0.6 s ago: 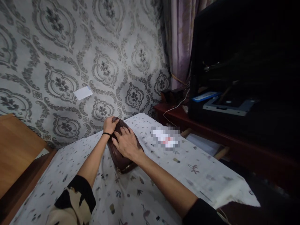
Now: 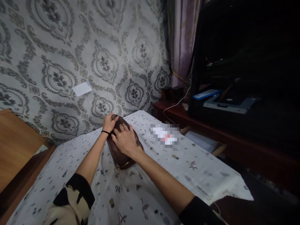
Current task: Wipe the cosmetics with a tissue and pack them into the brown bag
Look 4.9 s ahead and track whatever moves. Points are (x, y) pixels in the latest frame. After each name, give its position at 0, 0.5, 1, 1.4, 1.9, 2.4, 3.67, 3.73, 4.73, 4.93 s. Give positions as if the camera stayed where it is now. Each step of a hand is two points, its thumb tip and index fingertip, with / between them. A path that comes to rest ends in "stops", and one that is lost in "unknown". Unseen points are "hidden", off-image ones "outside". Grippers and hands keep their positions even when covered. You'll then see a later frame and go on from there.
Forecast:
left hand: (118, 117)/(116, 120) (117, 117)/(116, 119) (118, 118)/(117, 121) (118, 119)/(118, 121) (109, 122)/(106, 125) (108, 123)/(108, 125) (117, 124)/(117, 120) (119, 123)/(119, 120) unknown

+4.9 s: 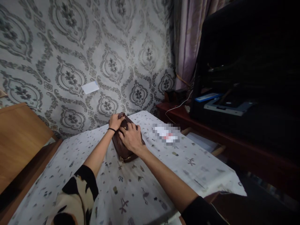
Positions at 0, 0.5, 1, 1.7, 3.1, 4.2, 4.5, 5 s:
left hand: (124, 117)/(123, 118) (124, 118)/(124, 119) (125, 119)/(125, 121) (126, 121)/(124, 122) (117, 120)/(117, 121) (121, 124)/(120, 123) (126, 120)/(125, 120) (125, 118)/(125, 120)
right hand: (120, 131)/(120, 128) (119, 132)/(121, 128) (120, 132)/(120, 128) (120, 132)/(121, 128) (119, 134)/(118, 128) (119, 135)/(120, 128) (121, 138)/(124, 127) (121, 138)/(123, 128)

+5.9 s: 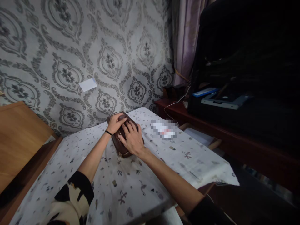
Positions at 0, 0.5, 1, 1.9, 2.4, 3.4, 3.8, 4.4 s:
left hand: (126, 118)/(126, 119) (118, 122)/(119, 121) (114, 122)/(114, 125) (120, 123)/(120, 121) (126, 117)/(125, 120) (118, 123)/(118, 123) (116, 126)/(118, 126) (120, 127)/(119, 130)
right hand: (119, 135)/(122, 124) (119, 135)/(119, 126) (119, 135)/(118, 128) (121, 136)/(122, 127) (124, 140)/(124, 130) (124, 140)/(123, 129) (124, 140)/(121, 131) (125, 140)/(123, 130)

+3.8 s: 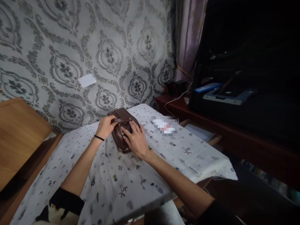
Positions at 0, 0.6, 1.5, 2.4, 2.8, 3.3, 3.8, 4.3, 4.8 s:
left hand: (116, 122)/(118, 122) (120, 123)/(119, 126) (130, 118)/(129, 118) (130, 120)/(130, 120) (130, 119)/(130, 120) (130, 120)/(131, 120) (131, 119)/(130, 120) (133, 123)/(133, 123) (120, 124)/(123, 121)
right hand: (124, 136)/(121, 128) (125, 137)/(124, 126) (128, 139)/(127, 129) (132, 135)/(136, 132) (131, 136)/(134, 135) (130, 135)/(131, 130) (131, 137)/(129, 131) stops

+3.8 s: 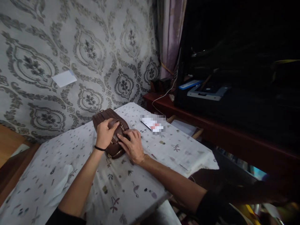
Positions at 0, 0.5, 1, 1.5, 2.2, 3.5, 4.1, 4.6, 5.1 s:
left hand: (118, 121)/(117, 122) (120, 125)/(121, 125) (106, 128)/(110, 124) (103, 129)/(107, 128) (106, 139)/(113, 137) (122, 128)/(122, 129) (109, 131)/(109, 129) (107, 137)/(109, 136) (109, 142)/(112, 141)
right hand: (119, 141)/(117, 135) (119, 141)/(117, 135) (121, 141)/(116, 135) (119, 145)/(111, 140) (120, 146)/(111, 140) (125, 146)/(118, 139) (125, 147)/(116, 140) (123, 147)/(113, 141) (123, 147)/(113, 142)

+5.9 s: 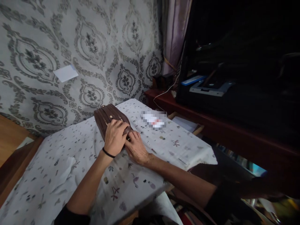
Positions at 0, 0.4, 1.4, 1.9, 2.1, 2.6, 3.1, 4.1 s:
left hand: (126, 129)/(129, 127) (123, 122)/(124, 123) (124, 124)/(124, 127) (122, 129)/(123, 127) (111, 132)/(112, 131) (110, 136)/(112, 134) (113, 139)/(115, 138) (118, 141)/(121, 137)
right hand: (126, 144)/(119, 139) (128, 143)/(121, 133) (127, 142)/(122, 131) (127, 143)/(123, 132) (127, 143)/(122, 132) (127, 145)/(118, 137) (126, 145)/(117, 136) (129, 132)/(130, 132)

